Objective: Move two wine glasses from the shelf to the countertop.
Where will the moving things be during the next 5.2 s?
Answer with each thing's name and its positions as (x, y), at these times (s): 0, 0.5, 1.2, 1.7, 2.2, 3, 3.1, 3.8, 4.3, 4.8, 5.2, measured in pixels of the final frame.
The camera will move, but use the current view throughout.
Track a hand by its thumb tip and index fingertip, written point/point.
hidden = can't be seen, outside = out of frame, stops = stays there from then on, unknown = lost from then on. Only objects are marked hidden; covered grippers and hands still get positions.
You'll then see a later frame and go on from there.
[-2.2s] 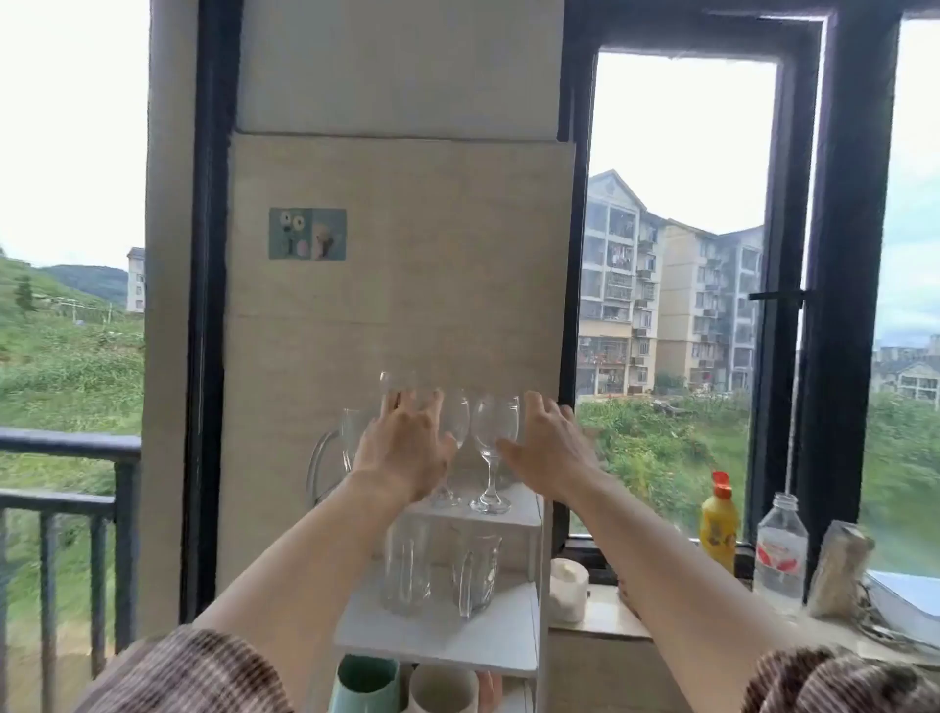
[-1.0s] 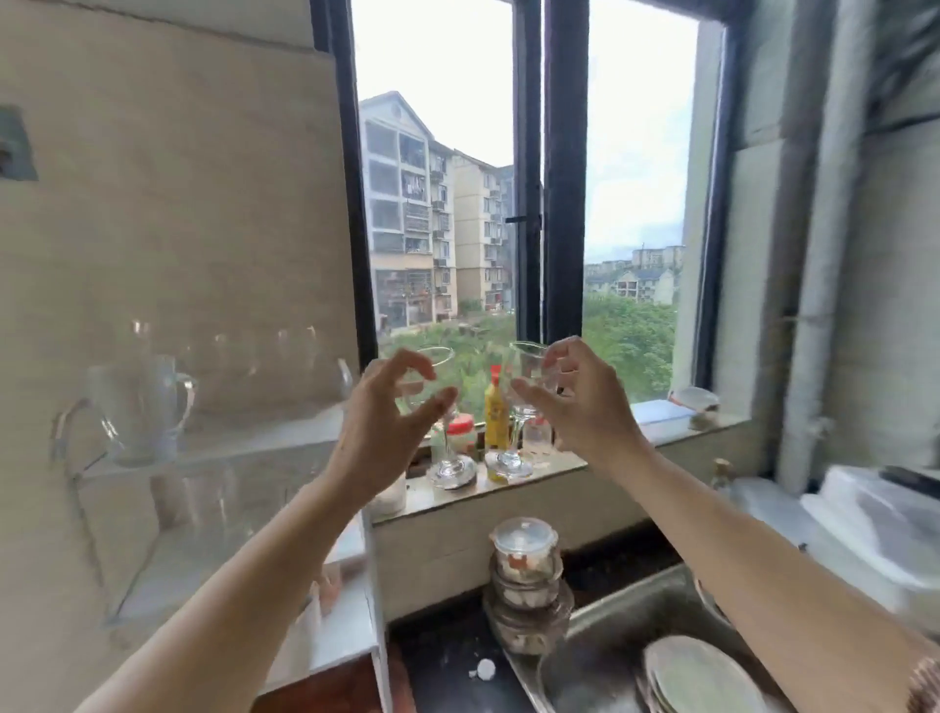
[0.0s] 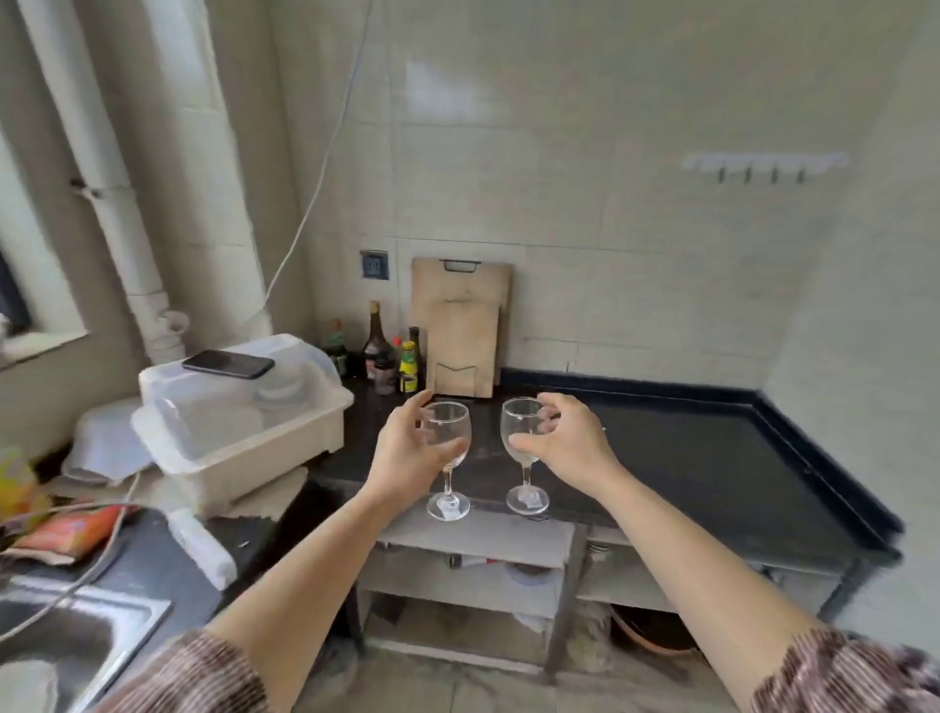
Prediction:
small wine glass: (446, 453) (578, 389) (585, 384) (580, 382) stops
small wine glass: (524, 448) (623, 392) (611, 387) (599, 385) stops
left hand: (466, 441)/(428, 387) (593, 380)/(573, 352) (597, 380)/(586, 364) (589, 377)/(583, 363) (580, 361)/(566, 351) (394, 424)/(366, 423) (336, 470)/(296, 467) unknown
right hand: (510, 441)/(529, 400) (618, 384)/(629, 365) (608, 379)/(613, 368) (598, 376)/(601, 366) (593, 361)/(594, 352) (422, 404)/(414, 393) (375, 441)/(364, 424) unknown

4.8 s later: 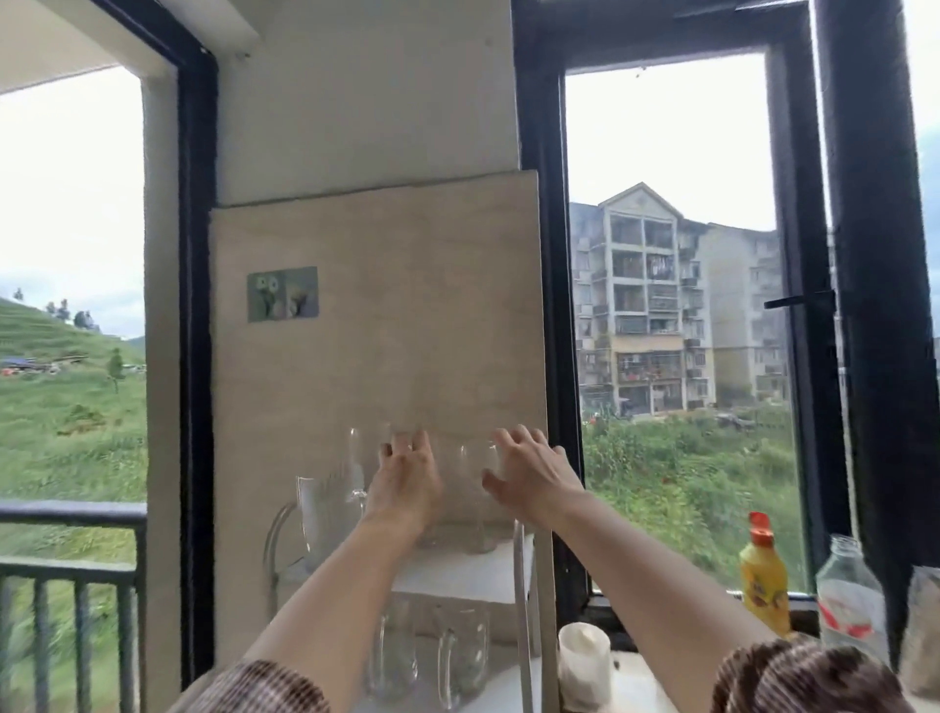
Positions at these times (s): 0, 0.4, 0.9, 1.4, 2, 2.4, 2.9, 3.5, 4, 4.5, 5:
small wine glass: (413, 478) (427, 484) (435, 420) (772, 551) hidden hidden hidden hidden hidden hidden hidden
small wine glass: (477, 492) (477, 492) (502, 423) outside hidden hidden hidden hidden hidden hidden hidden
left hand: (428, 464)/(415, 428) (436, 463)/(423, 446) (447, 407)/(430, 402) (826, 530)/(770, 493) unknown
right hand: (481, 467)/(494, 437) (460, 470)/(479, 458) (493, 407)/(514, 401) outside unknown

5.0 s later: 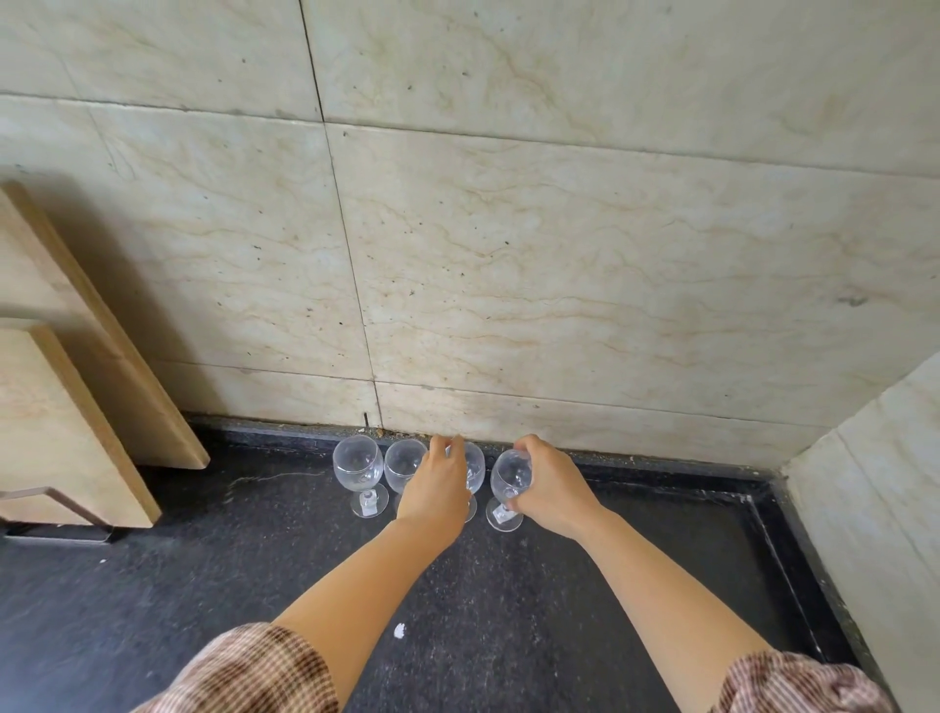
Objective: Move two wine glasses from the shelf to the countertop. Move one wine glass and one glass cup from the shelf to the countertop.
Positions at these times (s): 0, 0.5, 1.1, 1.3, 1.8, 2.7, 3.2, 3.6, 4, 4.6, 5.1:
left hand: (463, 486)/(457, 430) (416, 476)/(416, 443) outside unknown
right hand: (506, 497)/(514, 442) (452, 478)/(462, 442) outside unknown

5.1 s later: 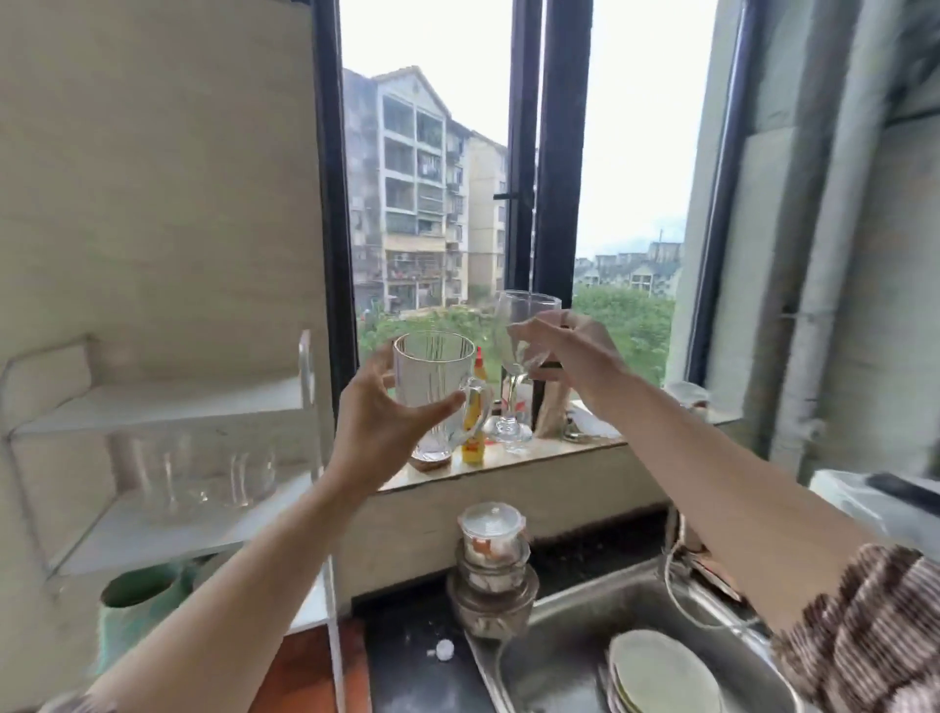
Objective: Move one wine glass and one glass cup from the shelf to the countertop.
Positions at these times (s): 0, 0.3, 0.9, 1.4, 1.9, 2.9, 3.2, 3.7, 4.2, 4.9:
large wine glass: (521, 357) (824, 484) outside hidden hidden outside outside hidden hidden hidden
ribbed glass cup with handle: (435, 394) (722, 505) outside outside outside outside outside outside outside outside
left hand: (468, 402)/(420, 340) (805, 536)/(700, 435) outside outside outside outside outside outside outside outside
right hand: (506, 330)/(523, 324) (818, 456)/(816, 432) outside unknown

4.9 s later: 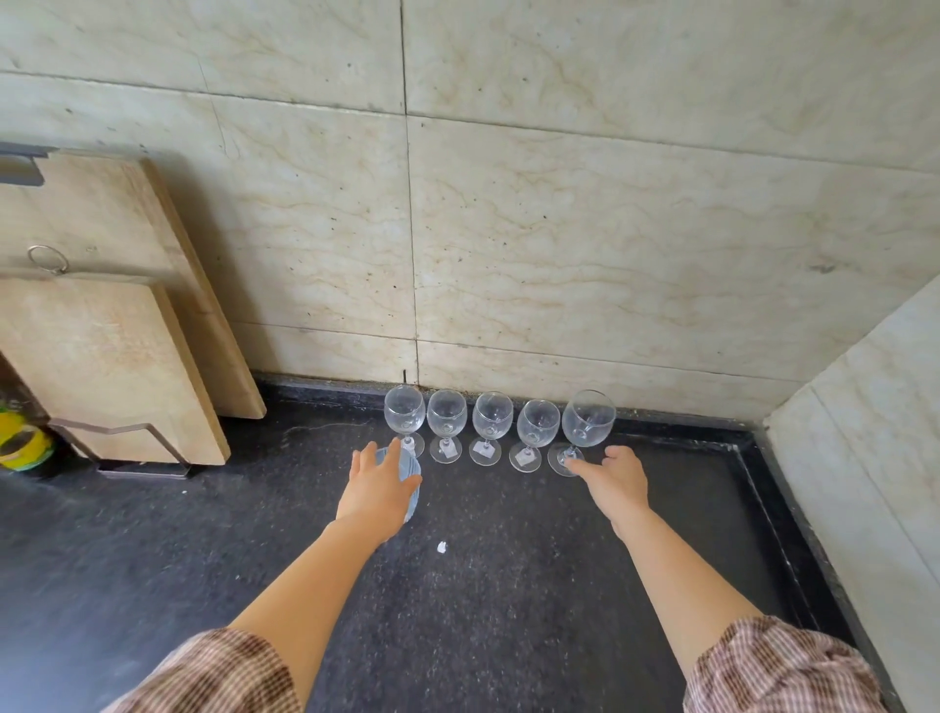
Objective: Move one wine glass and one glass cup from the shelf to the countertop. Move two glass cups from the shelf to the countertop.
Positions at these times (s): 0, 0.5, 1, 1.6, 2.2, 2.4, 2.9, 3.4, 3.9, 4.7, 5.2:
left hand: (409, 479)/(397, 437) (289, 535)/(272, 499) outside unknown
right hand: (565, 461)/(604, 450) (380, 515)/(401, 483) outside unknown

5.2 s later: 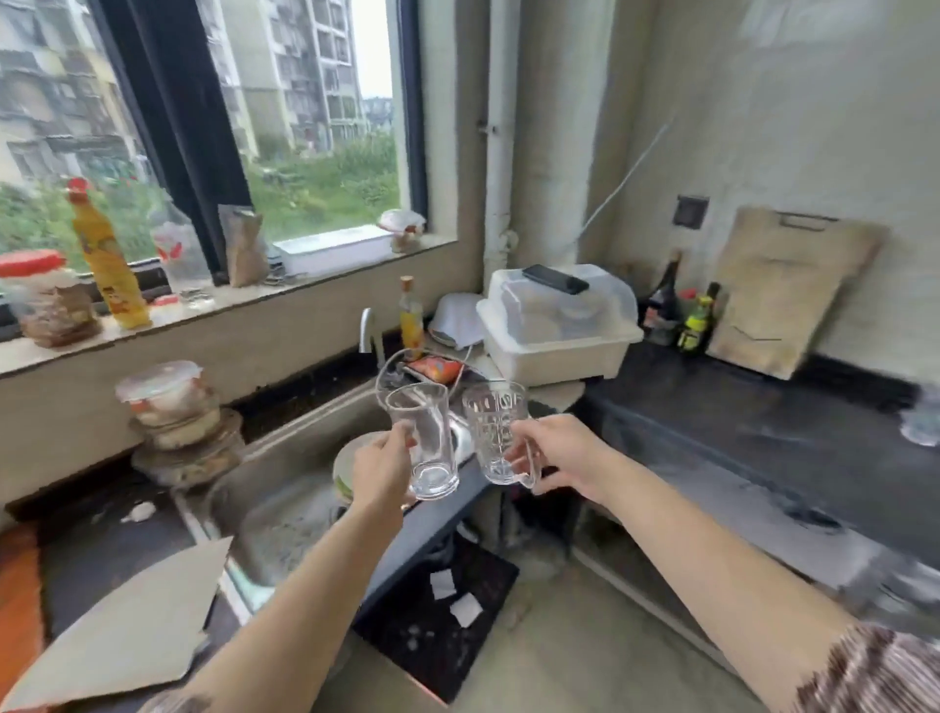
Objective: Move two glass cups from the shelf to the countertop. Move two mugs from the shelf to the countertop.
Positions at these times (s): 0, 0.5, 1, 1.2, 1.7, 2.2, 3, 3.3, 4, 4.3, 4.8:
tall smooth glass cup with handle: (425, 441) (715, 431) (892, 423) outside outside outside outside outside outside hidden hidden
patterned glass cup with handle: (499, 432) (801, 436) outside outside outside outside outside outside outside hidden hidden
left hand: (407, 421)/(420, 437) (710, 410)/(715, 425) (889, 398)/(897, 409) outside outside outside outside outside (787, 416)/(766, 408) (667, 468)/(633, 457) (358, 545)/(311, 537)
right hand: (510, 427)/(510, 453) (818, 433)/(814, 449) outside outside outside outside outside outside (820, 426)/(810, 409) (699, 460)/(679, 431) (411, 502)/(388, 456)

